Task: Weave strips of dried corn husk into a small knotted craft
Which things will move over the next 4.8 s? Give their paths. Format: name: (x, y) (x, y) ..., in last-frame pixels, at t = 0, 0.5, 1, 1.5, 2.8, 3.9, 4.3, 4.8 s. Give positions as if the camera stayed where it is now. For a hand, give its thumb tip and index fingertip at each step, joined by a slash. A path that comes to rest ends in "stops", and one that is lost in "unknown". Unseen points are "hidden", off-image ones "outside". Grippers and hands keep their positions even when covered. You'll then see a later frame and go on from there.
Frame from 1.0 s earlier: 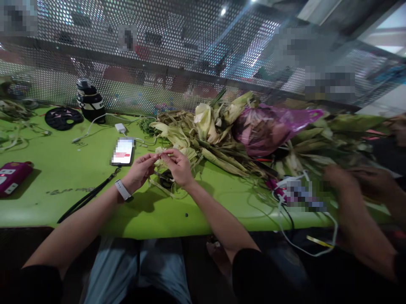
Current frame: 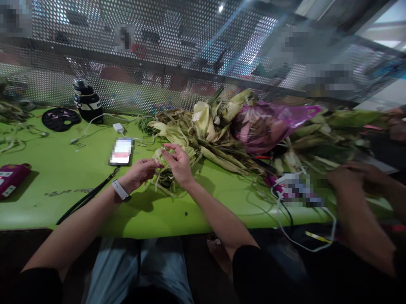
left hand: (162, 165)/(161, 169) (165, 170)/(165, 175) (162, 168)/(162, 170) (153, 153)/(156, 153) (165, 166)/(160, 170) (158, 158)/(158, 165) (161, 162)/(156, 165) (160, 165)/(154, 169)
right hand: (163, 152)/(163, 149) (164, 151)/(164, 149) (169, 148)/(170, 143) (149, 168)/(150, 169) (163, 151)/(162, 160) (161, 163)/(159, 166) (162, 162)/(162, 164) (165, 161)/(165, 164)

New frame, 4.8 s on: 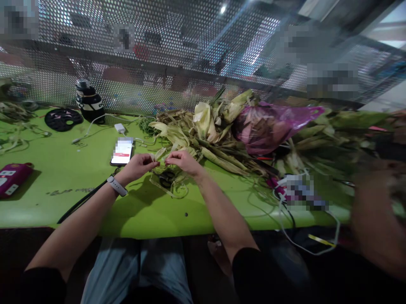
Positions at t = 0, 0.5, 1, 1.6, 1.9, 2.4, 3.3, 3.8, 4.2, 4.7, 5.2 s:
knotted corn husk strips: (160, 159) (161, 157) (156, 159) (156, 158) (157, 157) (159, 158) (158, 159) (157, 164) (159, 168) stops
left hand: (161, 165)/(155, 169) (160, 161)/(155, 165) (155, 154)/(156, 154) (154, 156)/(152, 156) (156, 158)/(154, 159) (158, 163)/(158, 164) (156, 159)/(155, 159) (156, 160)/(154, 161) (159, 171)/(158, 173) (156, 174)/(157, 177) (157, 169)/(158, 170)
right hand: (165, 161)/(166, 165) (165, 159)/(166, 162) (144, 172)/(146, 172) (157, 162)/(159, 163) (161, 160)/(161, 159) (162, 159)/(163, 160) (161, 159)/(161, 153) (157, 168)/(153, 165) (160, 162)/(161, 163) stops

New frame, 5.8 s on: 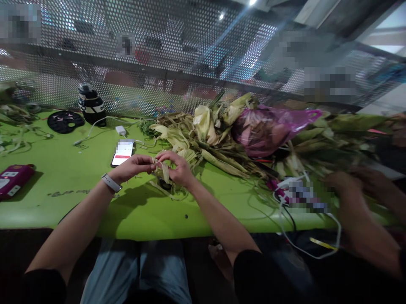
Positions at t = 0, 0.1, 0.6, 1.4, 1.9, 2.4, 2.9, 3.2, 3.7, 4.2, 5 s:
knotted corn husk strips: (161, 168) (161, 168) (161, 169) (162, 165) (162, 161) (161, 158) (160, 156) (157, 157) (163, 164) (162, 158) (164, 157)
left hand: (155, 169)/(159, 169) (155, 171)/(159, 170) (156, 172)/(159, 171) (157, 168)/(161, 166) (159, 169)/(160, 169) (159, 166)/(162, 162) (159, 161)/(159, 161) (153, 153)/(152, 156) (161, 170)/(163, 173) (151, 161)/(153, 162) (156, 160)/(151, 159)
right hand: (159, 166)/(160, 165) (158, 168)/(159, 166) (158, 167)/(159, 167) (161, 160)/(162, 161) (162, 158)/(164, 162) (163, 155)/(167, 160) (163, 153)/(167, 160) (162, 165)/(169, 170) (163, 154)/(163, 161) unknown

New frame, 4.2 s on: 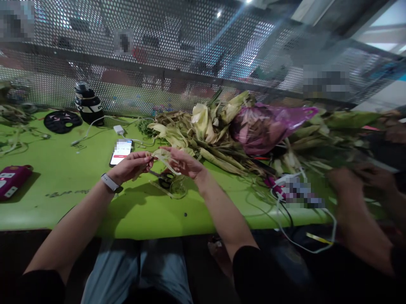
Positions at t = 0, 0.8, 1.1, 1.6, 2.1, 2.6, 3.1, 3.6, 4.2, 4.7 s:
left hand: (149, 160)/(152, 161) (154, 160)/(149, 158) (154, 159)/(151, 158) (155, 159)/(152, 158) (156, 161)/(154, 159) (155, 161)/(153, 157) (156, 161)/(153, 157) (158, 162)/(154, 158) stops

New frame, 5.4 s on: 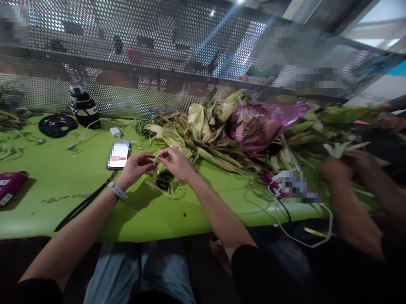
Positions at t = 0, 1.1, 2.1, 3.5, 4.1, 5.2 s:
left hand: (157, 166)/(155, 160) (160, 171)/(157, 167) (154, 161)/(154, 161) (144, 159)/(150, 161) (155, 161)/(157, 161) (150, 156)/(151, 158)

